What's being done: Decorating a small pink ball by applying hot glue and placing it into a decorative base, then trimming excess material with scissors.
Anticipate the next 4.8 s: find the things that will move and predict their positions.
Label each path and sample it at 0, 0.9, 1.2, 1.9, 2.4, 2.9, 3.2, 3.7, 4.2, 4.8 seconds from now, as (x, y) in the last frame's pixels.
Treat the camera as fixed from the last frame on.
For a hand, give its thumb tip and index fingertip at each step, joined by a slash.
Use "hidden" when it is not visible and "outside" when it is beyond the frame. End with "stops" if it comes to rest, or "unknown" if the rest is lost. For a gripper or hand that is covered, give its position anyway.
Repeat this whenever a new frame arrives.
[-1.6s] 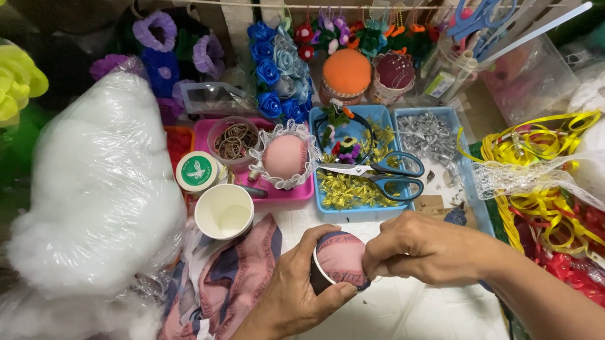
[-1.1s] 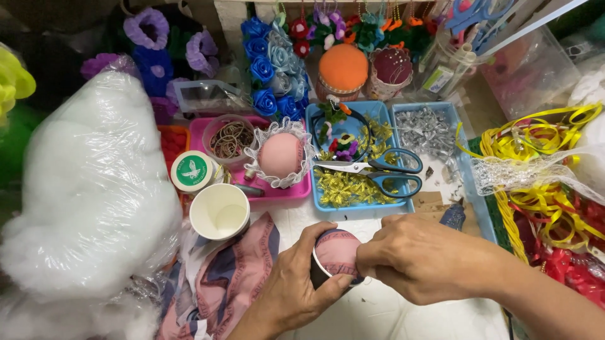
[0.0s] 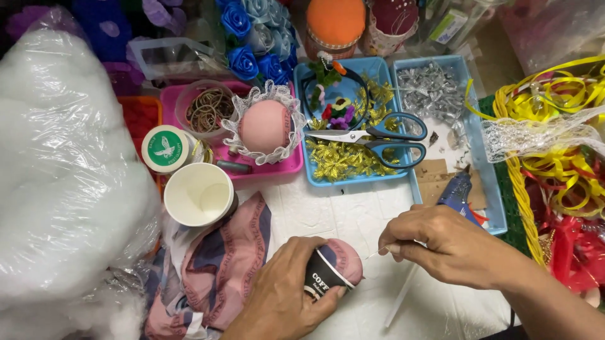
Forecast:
pink fabric ball in black paper coffee cup: (331, 267) (336, 268) (339, 265) hidden hidden (335, 275) (330, 284) (329, 283) (330, 280) (306, 236)
left hand: (339, 290)/(325, 245) (333, 258)/(322, 262) (319, 273)/(335, 275) (324, 267)/(329, 277) (341, 266)/(342, 276) (302, 296)/(326, 264) (312, 286)/(337, 267) (326, 260)/(324, 259) (348, 305)/(327, 227) (316, 260)/(291, 213)
right hand: (389, 249)/(383, 252) (369, 256)/(365, 264) (367, 260)/(368, 267) (373, 261)/(378, 268) (375, 263)/(381, 272) (375, 261)/(376, 268) (368, 263)/(371, 270) (371, 262)/(371, 269) (386, 261)/(386, 269) (354, 117)/(358, 136)

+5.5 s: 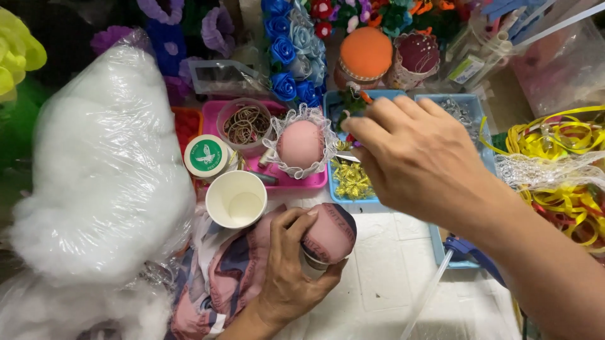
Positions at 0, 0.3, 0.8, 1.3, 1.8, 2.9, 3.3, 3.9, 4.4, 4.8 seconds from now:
pink fabric ball in black paper coffee cup: (328, 236) (347, 252) (355, 264) (350, 261) (350, 270) (328, 261) (351, 269) (354, 275) (352, 278) (348, 260)
left hand: (341, 255)/(313, 213) (356, 275)/(333, 229) (366, 296)/(343, 238) (350, 285)/(338, 236) (350, 294)/(336, 240) (341, 301)/(323, 218) (359, 293)/(331, 228) (365, 294)/(339, 231) (358, 312)/(345, 233) (364, 291)/(341, 224)
right hand: (356, 140)/(352, 125) (386, 259)/(368, 221) (358, 295)/(363, 224) (384, 284)/(376, 234) (383, 295)/(368, 245) (379, 305)/(359, 263) (366, 310)/(365, 244) (345, 298)/(349, 251) (342, 314)/(350, 243) (367, 295)/(373, 232)

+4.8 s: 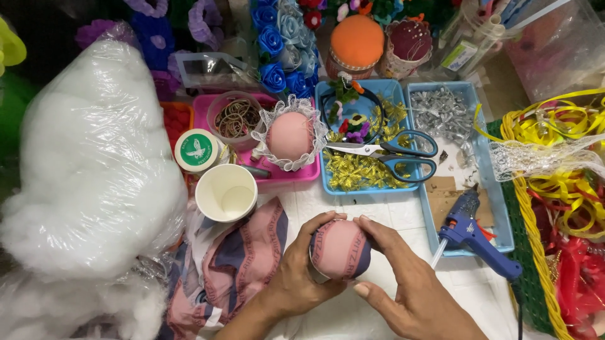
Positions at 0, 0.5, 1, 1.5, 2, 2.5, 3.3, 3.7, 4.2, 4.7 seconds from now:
pink fabric ball in black paper coffee cup: (338, 250) (327, 247) (323, 244) (335, 251) hidden hidden (338, 250) (355, 255) (354, 254) (350, 254)
left hand: (354, 280)/(332, 214) (346, 284)/(327, 215) (341, 285)/(324, 212) (355, 283)/(334, 219) (344, 264)/(334, 223) (337, 259)/(329, 223) (351, 290)/(322, 208) (383, 291)/(356, 219) (370, 264)/(357, 224) (365, 262)/(350, 222)
right hand: (357, 284)/(362, 221) (368, 285)/(359, 228) (359, 294)/(346, 266) (348, 283)/(340, 250) (307, 264)/(308, 244) (310, 259)/(307, 247) (387, 262)/(371, 224) (379, 280)/(367, 229) (375, 316)/(367, 239) (387, 291)/(359, 233)

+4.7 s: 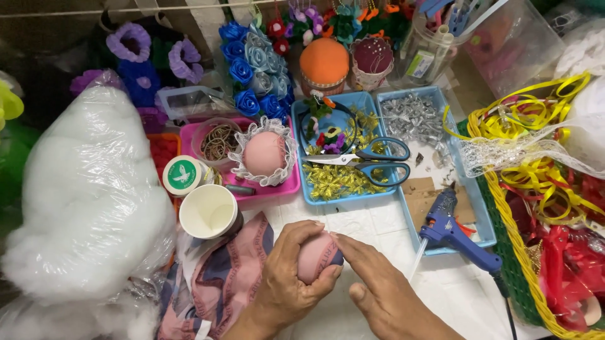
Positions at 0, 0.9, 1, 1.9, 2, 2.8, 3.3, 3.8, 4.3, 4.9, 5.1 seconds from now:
pink fabric ball in black paper coffee cup: (320, 258) (320, 244) (323, 248) (332, 244) (332, 244) (332, 244) (332, 244) (332, 244) (319, 262) hidden hidden
left hand: (336, 265)/(319, 228) (328, 254)/(305, 209) (336, 265)/(313, 212) (344, 248)/(340, 209) (366, 249)/(361, 209) (353, 227)/(354, 233) (352, 227)/(353, 238) (351, 288)/(323, 195) (346, 263)/(324, 204) (329, 248)/(324, 215) (336, 252)/(331, 219)
right hand: (354, 289)/(333, 238) (393, 273)/(374, 228) (386, 277)/(370, 229) (425, 267)/(409, 223) (423, 268)/(406, 225) (419, 272)/(400, 235) (413, 273)/(395, 238) (418, 264)/(397, 228) (301, 284)/(292, 242) (297, 248)/(294, 241) (298, 264)/(292, 241)

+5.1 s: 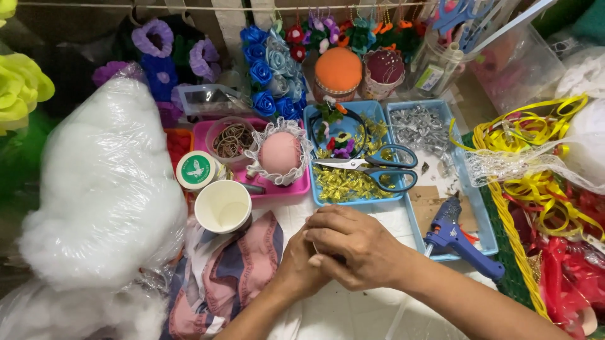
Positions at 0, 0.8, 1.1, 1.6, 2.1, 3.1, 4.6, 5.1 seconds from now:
left hand: (343, 252)/(339, 220) (349, 258)/(332, 218) (350, 259)/(332, 215) (355, 259)/(333, 212) (354, 259)/(329, 212) (351, 281)/(335, 221) (321, 279)/(320, 208) (336, 273)/(327, 218)
right hand: (313, 259)/(306, 237) (309, 246)/(307, 227) (312, 242)/(307, 224) (311, 224)/(295, 197) (299, 237)/(302, 231) (375, 262)/(356, 222) (470, 265)/(471, 243) (474, 261)/(470, 226)

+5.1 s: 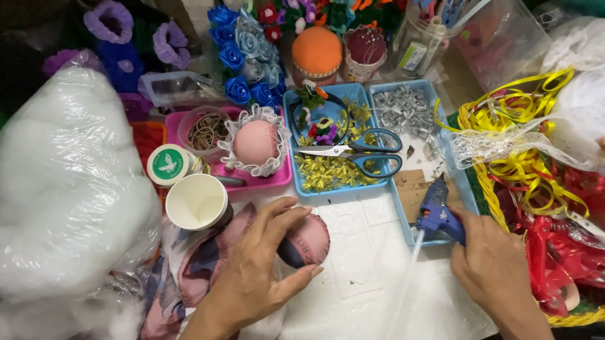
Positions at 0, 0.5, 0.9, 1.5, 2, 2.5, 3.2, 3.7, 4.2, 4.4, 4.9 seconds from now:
pink fabric ball in black paper coffee cup: (304, 241) (308, 241) (307, 243) (313, 248) (316, 251) (316, 252) (317, 251) (316, 251) (316, 251) (316, 251) (310, 247)
blue hot glue gun: (438, 212) (441, 264) (396, 264) (391, 273) (395, 273) (401, 275) (403, 274) (401, 272) (393, 271) (399, 268) (422, 258)
left hand: (317, 269)/(306, 212) (310, 262)/(315, 215) (305, 269)/(312, 222) (310, 257)/(313, 241) (313, 257)/(320, 239) (314, 257)/(319, 241) (318, 256)/(320, 240) (326, 255)/(319, 241) (323, 253)/(319, 242) (325, 255)/(320, 241) (298, 278)/(321, 231)
right hand: (461, 245)/(456, 210) (455, 290)/(437, 264) (417, 286)/(407, 270) (415, 293)/(402, 279) (418, 293)/(434, 291) (422, 295)/(448, 292) (438, 295)/(423, 265) (431, 293)/(429, 265) (416, 290)/(432, 289) (422, 290)/(436, 285) (453, 285)/(441, 250)

